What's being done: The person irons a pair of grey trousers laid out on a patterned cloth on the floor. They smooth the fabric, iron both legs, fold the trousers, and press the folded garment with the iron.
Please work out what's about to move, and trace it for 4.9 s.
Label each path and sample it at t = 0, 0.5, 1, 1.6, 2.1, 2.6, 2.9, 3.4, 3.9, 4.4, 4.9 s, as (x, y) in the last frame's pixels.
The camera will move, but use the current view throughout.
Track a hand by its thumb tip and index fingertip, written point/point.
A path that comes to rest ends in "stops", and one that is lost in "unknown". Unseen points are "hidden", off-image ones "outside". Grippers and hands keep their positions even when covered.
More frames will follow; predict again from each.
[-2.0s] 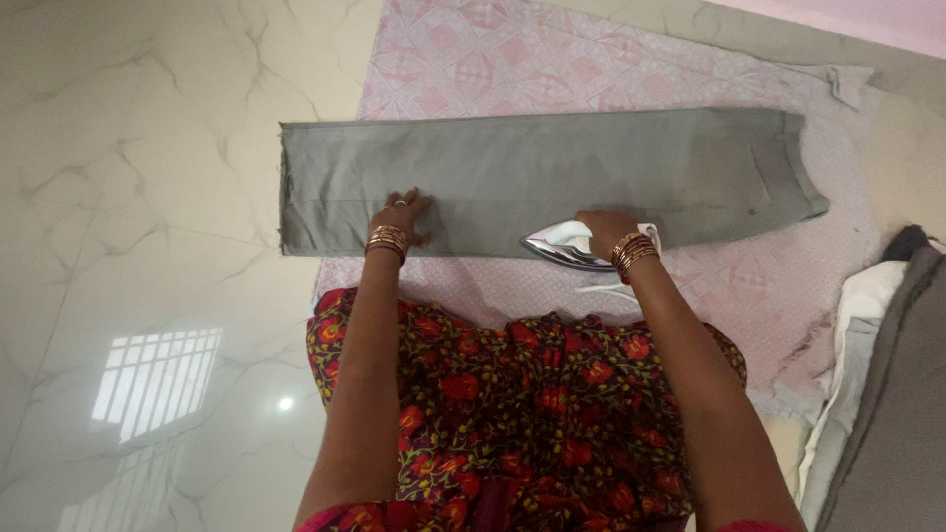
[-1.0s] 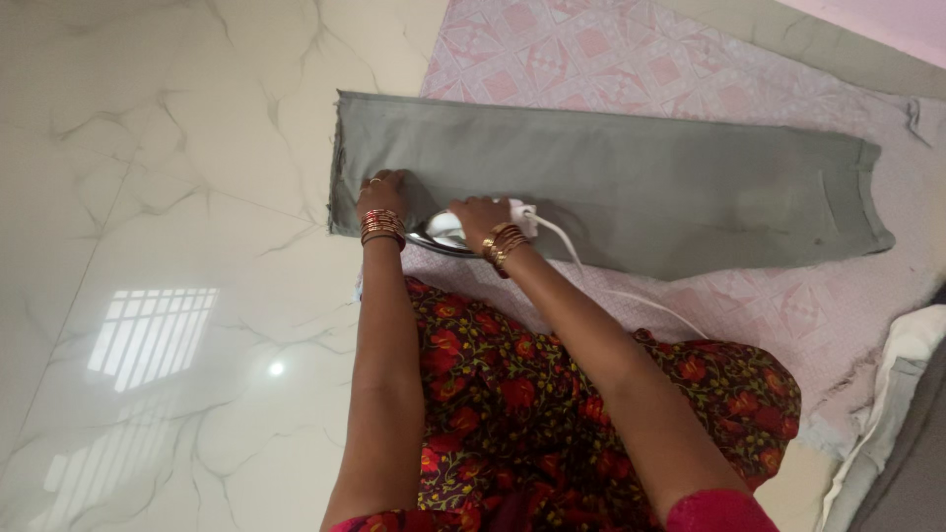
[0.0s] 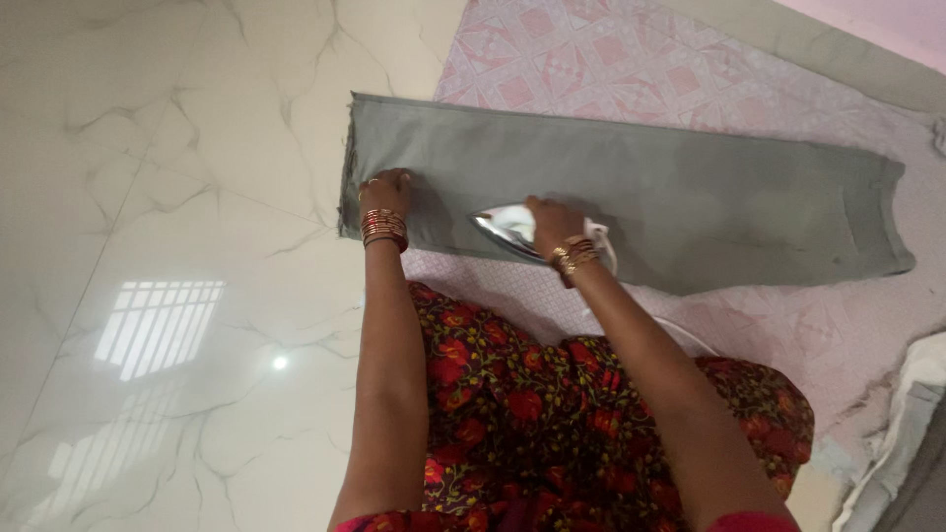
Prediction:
white electric iron: (526, 233) (436, 220) (491, 244) (532, 269) (515, 221) (536, 180) (548, 219) (571, 262) (593, 212) (613, 212) (622, 261)
left hand: (405, 175)/(400, 172) (387, 160)/(393, 181) (407, 193)/(396, 189) (460, 244)/(431, 195) (459, 255)/(433, 188) (455, 255)/(432, 186) (454, 257)/(434, 188) (456, 260)/(435, 192) (458, 261)/(435, 191) (458, 260)/(437, 190) (459, 245)/(455, 204)
right hand: (539, 222)/(529, 211) (425, 213)/(421, 206) (496, 233)/(490, 220) (523, 257)/(538, 246) (508, 202)/(526, 197) (533, 156)/(555, 152) (549, 194)/(567, 187) (573, 240)/(593, 237) (598, 185)/(616, 188) (622, 186)/(641, 188) (630, 240)/(648, 242)

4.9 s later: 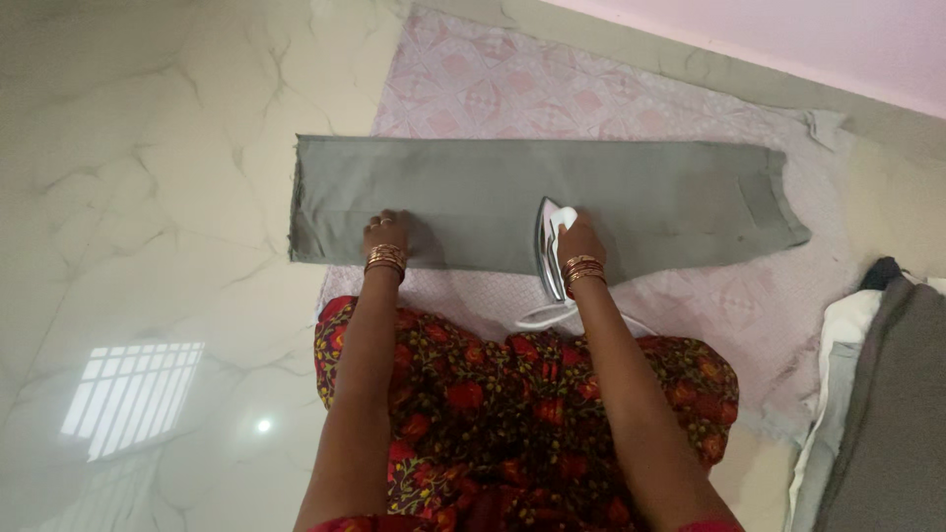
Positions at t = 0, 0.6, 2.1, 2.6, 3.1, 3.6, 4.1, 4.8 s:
white electric iron: (557, 245) (574, 237) (624, 245) (631, 208) (639, 225) (656, 253) (648, 206) (647, 268)
left hand: (412, 249)/(404, 212) (491, 251)/(463, 216) (490, 257)/(460, 220) (488, 260)/(460, 223) (488, 259)/(460, 222) (489, 264)/(459, 223) stops
right hand: (560, 225)/(577, 226) (581, 215)/(599, 219) (631, 226)/(647, 231) (639, 187)/(655, 192) (649, 203)/(665, 204) (668, 231)/(684, 239) (658, 181)/(674, 189) (656, 248)/(672, 249)

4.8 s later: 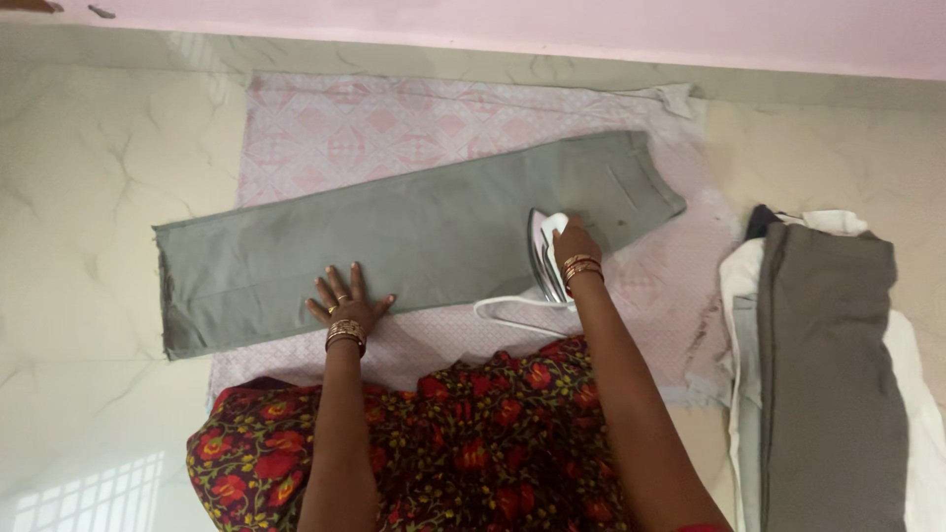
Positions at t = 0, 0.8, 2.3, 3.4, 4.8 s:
white electric iron: (551, 254) (587, 282) (661, 317) stops
left hand: (395, 299)/(355, 266) (433, 328)/(418, 285) (263, 307)/(222, 329) (249, 314)/(221, 333) (471, 275)/(468, 268)
right hand: (554, 232)/(570, 228) (588, 259)/(607, 251) (551, 315)/(555, 313) (624, 373)/(626, 375) (570, 274)/(565, 290)

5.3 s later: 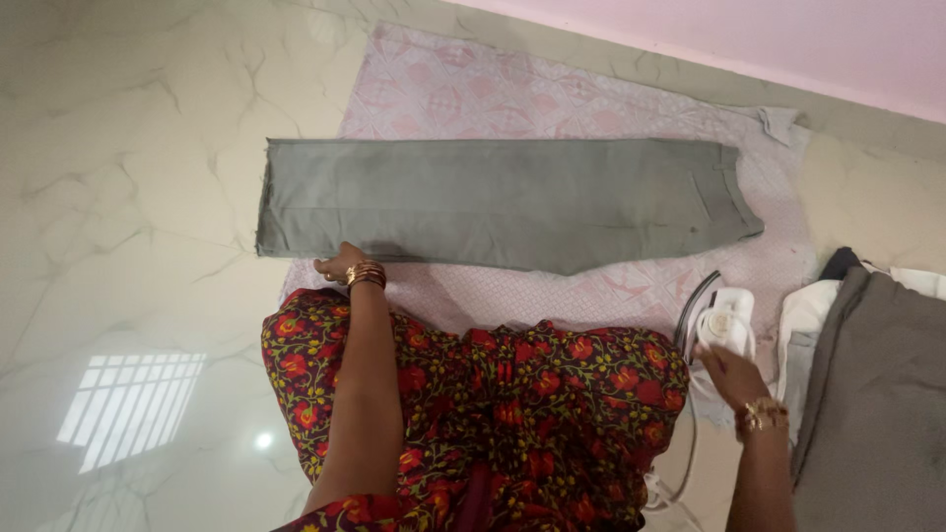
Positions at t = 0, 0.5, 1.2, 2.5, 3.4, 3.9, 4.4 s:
grey-green trousers: (514, 202) (514, 202) (514, 202) (581, 194) (596, 194) stops
left hand: (344, 250)/(317, 261) (334, 243)/(309, 263) (333, 235)/(310, 251) (491, 195)/(491, 176) (553, 249)/(547, 218) (484, 192)/(467, 163) (482, 161)/(446, 124)
right hand: (699, 349)/(702, 352) (648, 467)/(656, 451) (688, 485)/(693, 475) (535, 252)/(537, 243) (571, 227)/(579, 217) (585, 229)/(595, 220) (587, 236)/(595, 232)

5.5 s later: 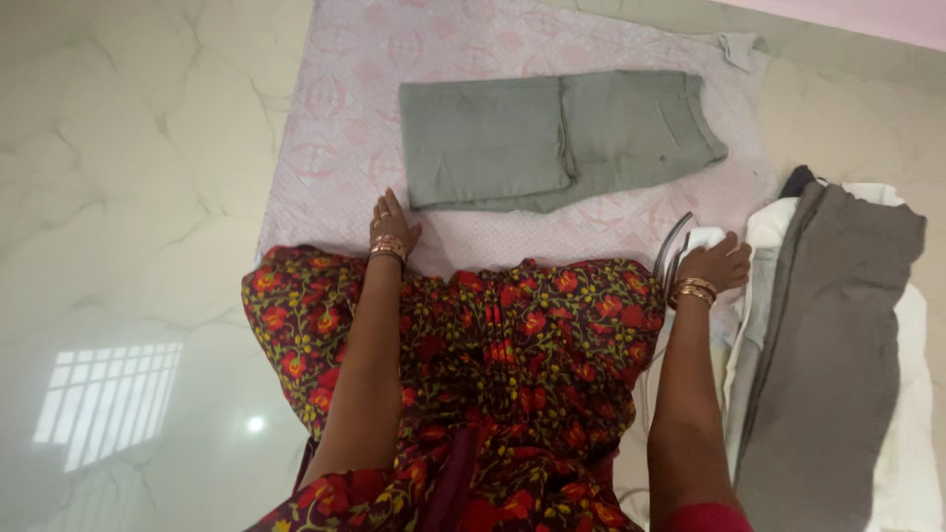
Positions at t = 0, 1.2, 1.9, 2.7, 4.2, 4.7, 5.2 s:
white electric iron: (690, 257) (501, 182) (457, 198) (440, 177) (475, 170) (488, 157) (505, 182)
left hand: (420, 227)/(385, 188) (422, 233)/(416, 200) (412, 209)/(401, 206) (411, 200)/(399, 199) (437, 175)/(416, 148) stops
right hand: (704, 247)/(735, 232) (508, 179)/(495, 155) (443, 181)/(451, 167) (425, 142)/(446, 144) (468, 134)/(486, 141) (485, 121)/(501, 128) (505, 146)/(521, 154)

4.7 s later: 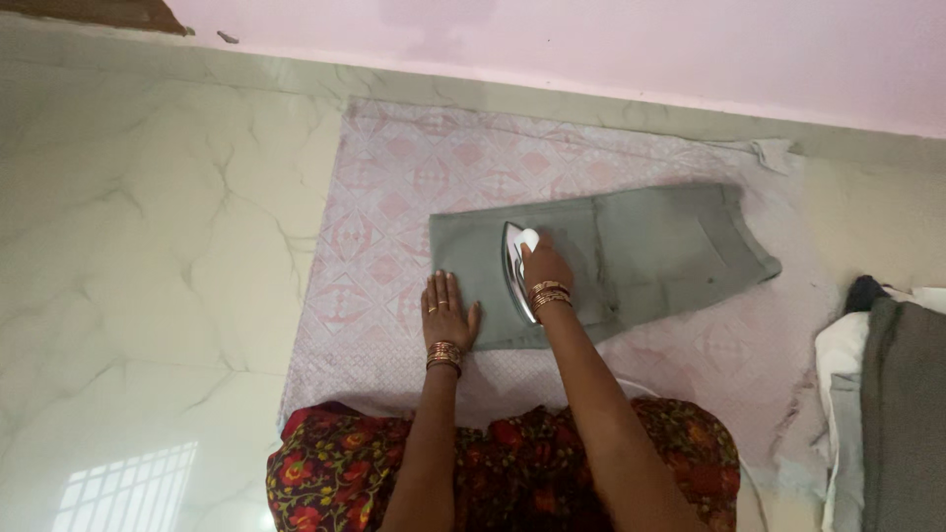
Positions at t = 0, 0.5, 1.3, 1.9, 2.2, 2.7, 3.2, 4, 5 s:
white electric iron: (523, 269) (545, 294) (558, 286) (576, 281) (578, 269) (606, 318) (683, 336) (733, 332) (733, 332)
grey-green trousers: (600, 263) (600, 263) (600, 263) (600, 263) (600, 263) (600, 263) (600, 263) (606, 238) (630, 244)
left hand: (475, 303)/(447, 273) (475, 305)/(446, 276) (473, 304)/(444, 274) (474, 305)/(444, 276) (474, 305)/(445, 276) (474, 306)/(445, 276) (523, 317)/(505, 286) (627, 270)/(595, 257) (709, 284)/(750, 264)
right hand: (523, 246)/(540, 249) (547, 271)/(564, 276) (557, 262)/(571, 262) (578, 252)/(588, 261) (581, 244)/(592, 250) (609, 293)/(619, 295) (703, 316)/(706, 323) (748, 319)/(739, 329) (745, 321)/(736, 333)

